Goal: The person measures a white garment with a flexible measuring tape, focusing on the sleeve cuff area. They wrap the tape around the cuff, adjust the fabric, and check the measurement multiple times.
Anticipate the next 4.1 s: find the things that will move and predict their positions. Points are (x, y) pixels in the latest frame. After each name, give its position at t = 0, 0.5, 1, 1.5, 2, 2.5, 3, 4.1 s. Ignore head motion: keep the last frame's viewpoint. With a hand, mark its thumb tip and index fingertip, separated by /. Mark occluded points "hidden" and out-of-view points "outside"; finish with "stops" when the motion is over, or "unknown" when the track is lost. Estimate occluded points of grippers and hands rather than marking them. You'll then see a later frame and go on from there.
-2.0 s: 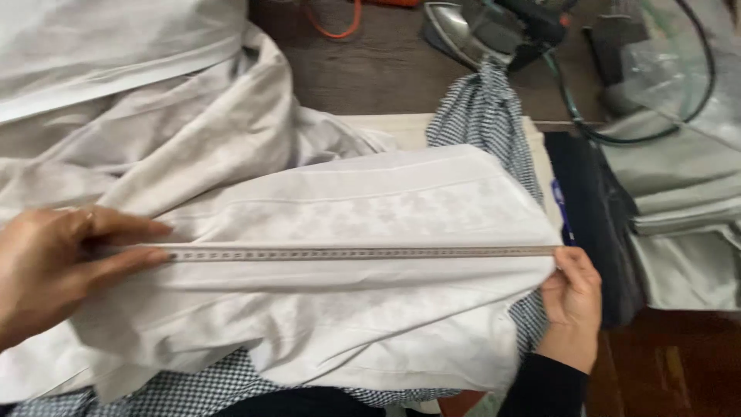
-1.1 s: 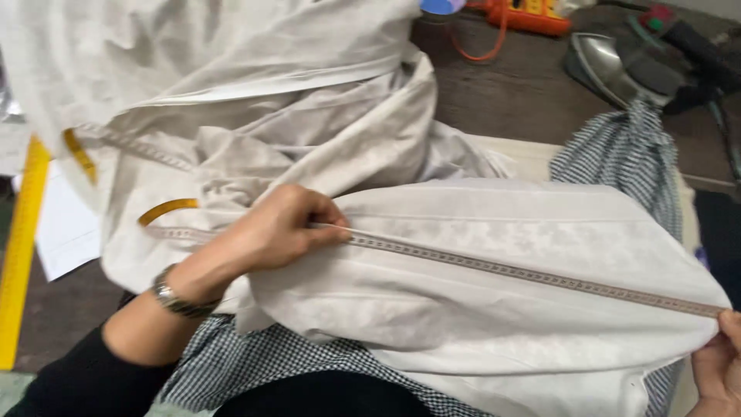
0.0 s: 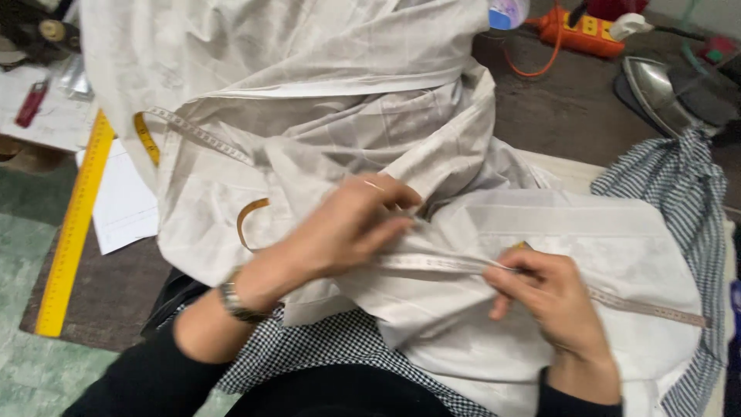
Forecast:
flexible measuring tape: (417, 263) (504, 349) (508, 337) (442, 264) (429, 269) (416, 278) (424, 271) (440, 267)
large white striped garment: (370, 168) (415, 198) (399, 197) (409, 194) stops
left hand: (412, 221)/(416, 209) (382, 259)/(388, 221) (407, 334)/(421, 311) (381, 225)/(380, 202) (346, 207)/(367, 194) (322, 218)/(309, 201) (323, 208)/(319, 188) (349, 239)/(316, 226)
right hand: (488, 277)/(491, 281) (664, 351)/(661, 350) (657, 338)/(652, 348) (658, 343)/(654, 347) (658, 343)/(648, 352) (659, 339)/(649, 351) (661, 341)/(659, 346) (646, 340)/(641, 349)

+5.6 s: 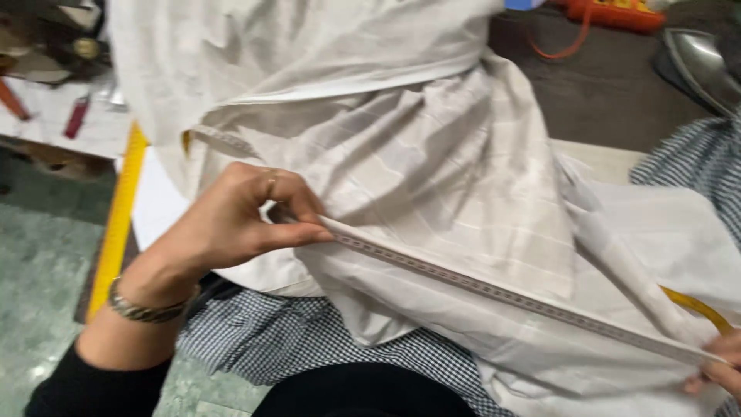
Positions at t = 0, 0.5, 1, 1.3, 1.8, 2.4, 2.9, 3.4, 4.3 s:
flexible measuring tape: (486, 290) (475, 290) (490, 290) (479, 286) (498, 285) (540, 281) (584, 308) (516, 278) (502, 242)
large white striped garment: (423, 191) (413, 189) (420, 194) (422, 191) (428, 189) (418, 172) (413, 166) (426, 180) (432, 163)
left hand: (326, 240)/(315, 230) (324, 236)/(295, 228) (327, 231)/(329, 225) (309, 229)/(316, 216) (341, 237)/(339, 240) (401, 241)/(389, 249) (398, 245)/(405, 227) (355, 227)/(331, 237) (288, 160)/(282, 161)

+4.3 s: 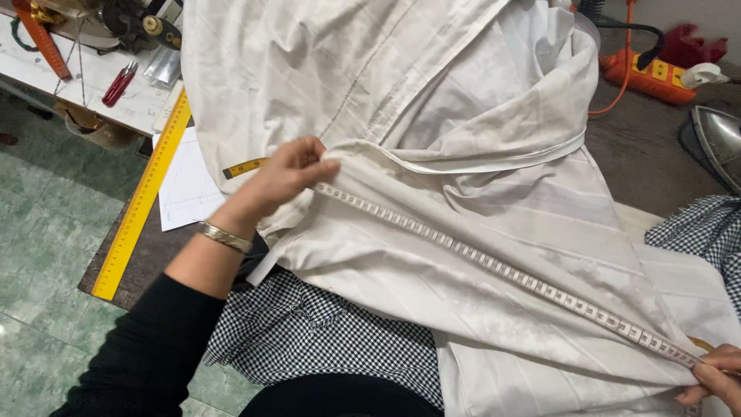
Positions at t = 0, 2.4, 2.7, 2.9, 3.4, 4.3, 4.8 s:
flexible measuring tape: (521, 278) (490, 267) (511, 283) (507, 292) (519, 286) (516, 286) (533, 299)
large white striped garment: (463, 191) (449, 165) (452, 184) (433, 195) (434, 199) (430, 159) (421, 175)
left hand: (337, 167)/(329, 166) (318, 177)/(311, 166) (309, 183)/(302, 154) (304, 199)/(302, 200) (291, 173)/(281, 166) (343, 238)/(323, 208) (353, 241)/(343, 223)

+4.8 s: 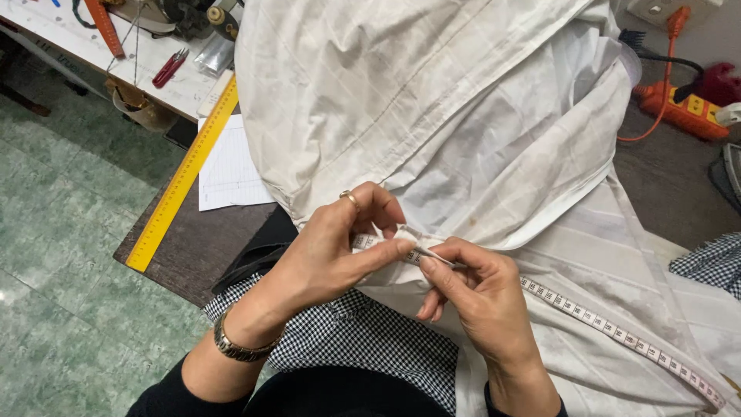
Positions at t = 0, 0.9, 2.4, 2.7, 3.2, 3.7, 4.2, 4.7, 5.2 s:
flexible measuring tape: (591, 319) (592, 319) (607, 322) (607, 320) (606, 319) (610, 322) (609, 320) (607, 317) (603, 316)
left hand: (409, 243)/(399, 224) (419, 263)/(409, 265) (425, 265)/(417, 263) (425, 262)/(420, 259) (427, 259)/(403, 246) (430, 257)/(406, 223) (430, 259)/(413, 234) (422, 285)/(437, 258) (436, 283)/(435, 257)
right hand: (422, 266)/(417, 267) (420, 278)/(417, 280) (433, 271)/(449, 267) (432, 269)/(448, 271) (434, 267)/(449, 264) (436, 269)/(449, 262) (437, 271)/(440, 268) (442, 284)/(444, 277) (443, 288)/(446, 281)

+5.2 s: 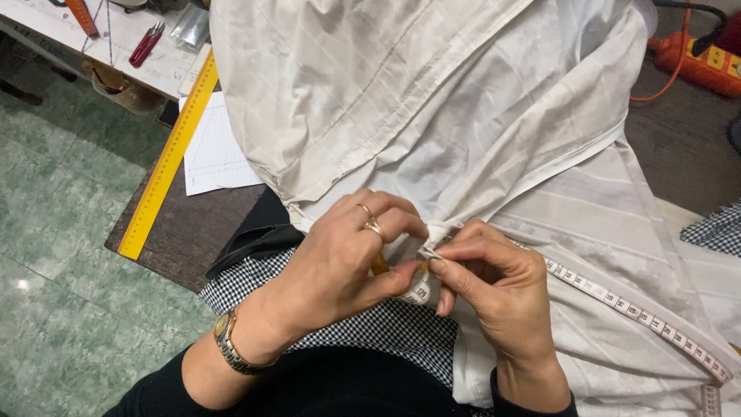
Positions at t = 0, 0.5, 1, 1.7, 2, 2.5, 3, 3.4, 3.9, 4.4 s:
flexible measuring tape: (602, 294) (594, 295) (622, 311) stops
large white striped garment: (469, 171) (470, 177) (473, 179) (474, 185) (475, 187) (475, 189) (479, 192) stops
left hand: (421, 264)/(420, 236) (419, 245)/(414, 233) (435, 259)/(425, 220) (435, 277)/(443, 281) (431, 273)/(433, 276) (419, 277)/(436, 280) (448, 280)/(440, 280) (425, 287)/(436, 283) (440, 272)/(441, 286) (441, 279)/(440, 276)
right hand: (432, 268)/(434, 261) (409, 286)/(408, 281) (442, 280)/(442, 272) (446, 285)/(444, 277) (452, 292)/(452, 284) (453, 294)/(456, 291) (460, 291)/(463, 289) (454, 294)/(461, 295) (462, 288)/(469, 290) (456, 286)/(458, 286)

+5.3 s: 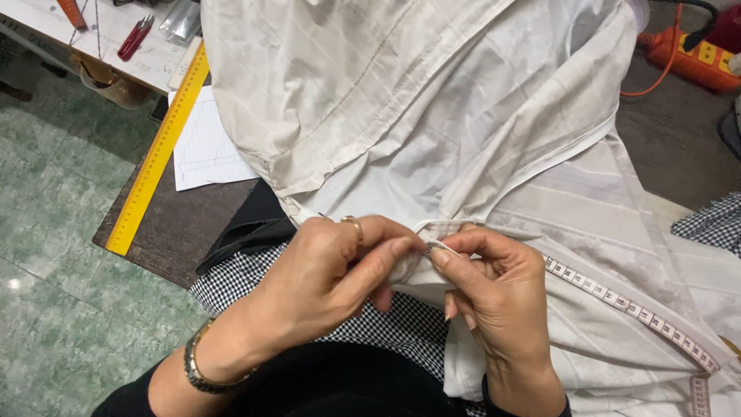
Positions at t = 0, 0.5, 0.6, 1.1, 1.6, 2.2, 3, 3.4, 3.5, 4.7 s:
left hand: (406, 250)/(424, 250) (411, 245)/(411, 262) (405, 256)/(418, 255) (411, 254)/(419, 256) (403, 254)/(410, 256) (420, 264)/(406, 265) (417, 258)/(402, 262) (411, 258)/(398, 263) (409, 259)/(397, 263) (399, 255)/(393, 253)
right hand: (435, 254)/(440, 253) (431, 257)/(437, 258) (436, 256)/(440, 258) (437, 256)/(441, 257) (432, 259)/(437, 263) (431, 260)/(437, 264) (436, 264)/(438, 264) (429, 268)/(434, 267) (428, 269)/(432, 267) (421, 268)/(426, 267)

